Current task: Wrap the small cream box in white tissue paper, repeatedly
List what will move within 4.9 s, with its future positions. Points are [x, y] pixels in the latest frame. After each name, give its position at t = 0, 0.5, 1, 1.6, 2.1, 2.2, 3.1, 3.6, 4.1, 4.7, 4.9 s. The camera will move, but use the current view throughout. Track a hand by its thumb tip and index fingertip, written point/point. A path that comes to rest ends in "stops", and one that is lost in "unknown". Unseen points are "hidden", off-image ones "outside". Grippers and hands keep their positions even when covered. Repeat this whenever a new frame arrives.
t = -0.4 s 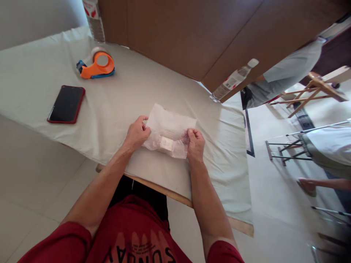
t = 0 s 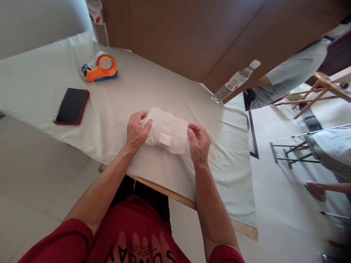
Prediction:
small cream box: [165, 140] [164, 140] [181, 137] [207, 148] [207, 148] [207, 148] [204, 148] [181, 141] [159, 138] stops
white tissue paper: [167, 131] [163, 142] [165, 141] [162, 141] [158, 139] [158, 139] [158, 139] [159, 137] [161, 135] [158, 139] [158, 139]
left hand: [149, 122]/[148, 115] [153, 146]/[153, 145] [162, 161]/[160, 135] [162, 161]/[160, 138] [157, 159]/[156, 140] [156, 155]/[157, 146] [180, 192]/[175, 191] [147, 149]/[151, 143] [148, 151]/[151, 142] [143, 160]/[148, 148] [138, 163]/[148, 155]
right hand: [188, 129]/[187, 126] [173, 158]/[170, 162] [177, 142]/[182, 132] [179, 149]/[177, 143] [182, 147]/[178, 146] [185, 147]/[182, 147] [196, 148]/[204, 138] [176, 146]/[180, 133] [155, 143]/[155, 130] [157, 144]/[157, 130] [157, 143]/[159, 134]

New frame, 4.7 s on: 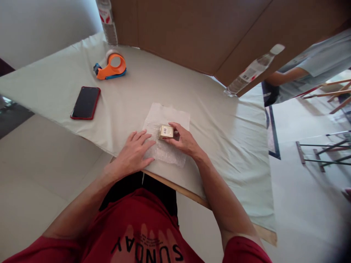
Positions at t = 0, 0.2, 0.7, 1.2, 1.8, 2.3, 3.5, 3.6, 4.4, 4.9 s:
small cream box: [167, 132] [167, 133] [167, 132] [168, 131] [167, 139] [165, 140] [163, 140] [163, 139] [167, 140] [171, 141]
white tissue paper: [167, 134] [167, 134] [167, 129] [169, 124] [170, 128] [170, 127] [169, 127] [169, 126] [175, 128] [175, 130]
left hand: [150, 155]/[156, 143] [146, 157]/[156, 149] [153, 138]/[155, 140] [161, 134]/[160, 127] [163, 134]/[160, 136] [164, 134]/[160, 136] [150, 132]/[146, 135] [150, 132]/[147, 134] [164, 135]/[168, 137] [165, 140]/[168, 140]
right hand: [165, 139]/[165, 125] [165, 138]/[167, 129] [173, 135]/[172, 122] [175, 132]/[177, 134] [171, 136]/[174, 137] [166, 140]/[164, 139] [162, 141]/[161, 140] [162, 141]/[161, 140] [169, 142]/[165, 129] [180, 143]/[178, 130]

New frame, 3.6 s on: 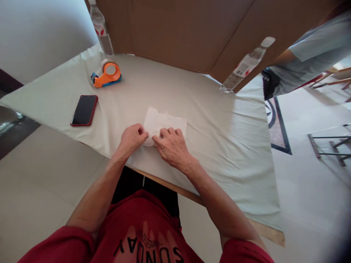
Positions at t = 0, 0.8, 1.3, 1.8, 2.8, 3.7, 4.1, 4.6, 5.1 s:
small cream box: [158, 140] [162, 140] [166, 142] [167, 143] hidden [164, 140] stops
white tissue paper: [164, 127] [169, 129] [170, 130] [171, 133] [173, 131] [167, 127] [168, 131] stops
left hand: [146, 134]/[143, 136] [157, 136]/[162, 137] [160, 140]/[163, 141] [162, 141]/[166, 141] [163, 142]/[167, 140] [163, 141]/[162, 138] [164, 141]/[166, 132] [164, 142]/[171, 134] [164, 141]/[170, 137]
right hand: [157, 142]/[156, 141] [164, 143]/[159, 130] [174, 142]/[172, 130] [177, 140]/[186, 132] [168, 135]/[175, 124] [168, 146]/[168, 123] [175, 137]/[177, 125] [172, 134]/[166, 126] [169, 121]/[173, 121]

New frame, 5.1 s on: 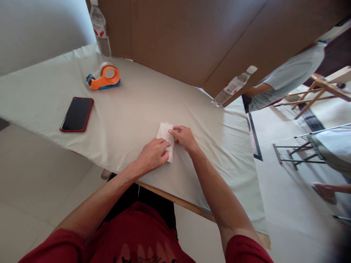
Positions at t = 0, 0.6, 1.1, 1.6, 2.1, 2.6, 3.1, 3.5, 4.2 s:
white tissue paper: [166, 140] [168, 140] [168, 148] [164, 155] [164, 145] [164, 142] [164, 143] [164, 144] [165, 146]
left hand: [164, 151]/[170, 146] [163, 151]/[167, 145] [166, 149]/[164, 140] [156, 159]/[164, 150] [166, 144]/[162, 140] [165, 141]/[161, 127] [165, 142]/[161, 127] [166, 142]/[163, 126] [167, 142]/[166, 130]
right hand: [169, 130]/[171, 130] [169, 135]/[170, 136] [169, 145]/[168, 146] [168, 162]/[162, 155] [168, 141]/[167, 142] [166, 141]/[165, 134] [170, 136]/[168, 132] [165, 134]/[164, 136] [165, 139]/[164, 142]

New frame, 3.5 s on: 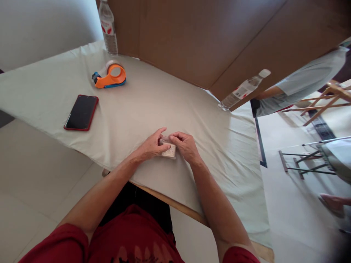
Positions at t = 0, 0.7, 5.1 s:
small cream box: [169, 150] [169, 152] [172, 143]
right hand: [169, 137]/[168, 139] [170, 142]/[168, 145] [183, 142]/[181, 140]

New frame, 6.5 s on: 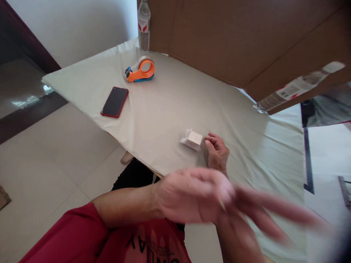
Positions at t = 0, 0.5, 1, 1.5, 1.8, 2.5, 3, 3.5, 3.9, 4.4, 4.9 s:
left hand: [197, 162]/[207, 178] [149, 151]/[147, 151] [106, 161]/[101, 164] [99, 170]/[88, 164] [104, 162]/[89, 146] [195, 113]/[197, 114] [192, 106]/[190, 107] [195, 141]/[195, 128] [194, 143]/[195, 125] stops
right hand: [207, 141]/[205, 139] [206, 140]/[205, 138] [206, 139]/[205, 138] [206, 140]/[205, 138] [207, 141]/[205, 139] [216, 126]/[215, 118] [234, 99]/[223, 96] [202, 136]/[199, 136] [201, 134]/[197, 141] [202, 135]/[198, 134] [199, 133]/[198, 136]

